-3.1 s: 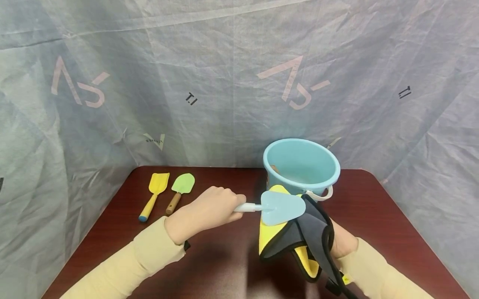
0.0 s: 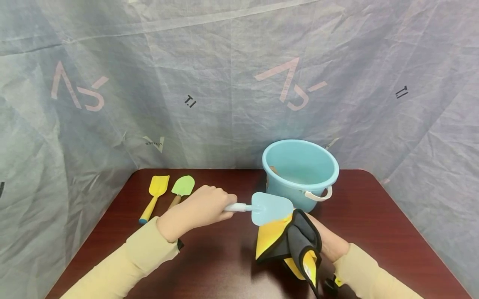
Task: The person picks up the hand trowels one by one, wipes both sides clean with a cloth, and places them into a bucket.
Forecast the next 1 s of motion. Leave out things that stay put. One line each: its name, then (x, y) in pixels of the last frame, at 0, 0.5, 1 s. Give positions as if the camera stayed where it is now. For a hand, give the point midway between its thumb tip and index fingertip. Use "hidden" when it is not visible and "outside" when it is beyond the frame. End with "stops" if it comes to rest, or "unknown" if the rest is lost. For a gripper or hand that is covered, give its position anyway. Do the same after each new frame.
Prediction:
light blue hand trowel: (258, 208) (268, 213) (271, 214)
left hand: (229, 211) (239, 215) (243, 216)

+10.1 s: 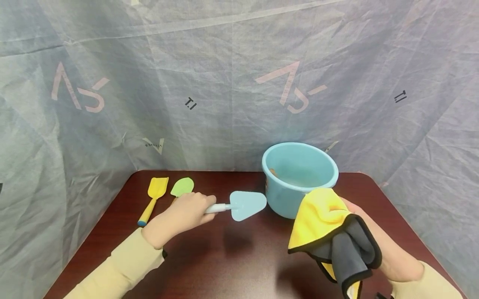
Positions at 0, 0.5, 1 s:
light blue hand trowel: (234, 206) (244, 181) (266, 160)
yellow and gray cloth: (333, 235) (328, 235) (322, 235)
left hand: (211, 212) (219, 188) (238, 167)

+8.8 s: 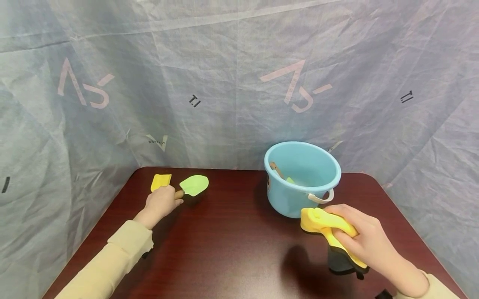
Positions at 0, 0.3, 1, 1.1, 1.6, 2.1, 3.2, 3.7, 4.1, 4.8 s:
green trowel with wooden handle: (187, 189) (194, 190) (221, 197) (225, 200) (252, 217) (265, 225) (259, 229) (261, 229) (264, 228) (256, 223)
yellow and gray cloth: (332, 235) (336, 234) (337, 223) (337, 222) (329, 220) (306, 224) (292, 235) (293, 234) (298, 235) (309, 238)
left hand: (179, 202) (185, 201) (208, 209) (211, 212) (231, 226) (244, 233) (249, 234) (249, 234) (247, 233) (235, 227)
right hand: (332, 220) (336, 217) (340, 206) (340, 205) (328, 205) (300, 219) (280, 230) (282, 231) (287, 233) (297, 228)

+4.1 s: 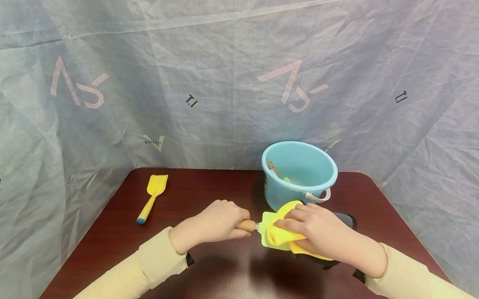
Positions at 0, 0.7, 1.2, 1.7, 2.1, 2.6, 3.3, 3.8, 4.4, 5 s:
green trowel with wooden handle: (263, 228) (254, 223) (244, 219) (234, 217) (240, 220) (250, 221) (260, 222) (259, 222) (258, 222) (248, 219)
yellow and gray cloth: (296, 234) (307, 237) (314, 236) (322, 230) (318, 223) (304, 214) (290, 222) (292, 224) (298, 224) (304, 225)
left hand: (245, 233) (234, 227) (224, 225) (213, 224) (220, 226) (230, 227) (243, 227) (245, 228) (240, 227) (229, 224)
right hand: (286, 232) (295, 227) (301, 222) (313, 213) (312, 207) (300, 200) (278, 213) (278, 222) (284, 223) (293, 222)

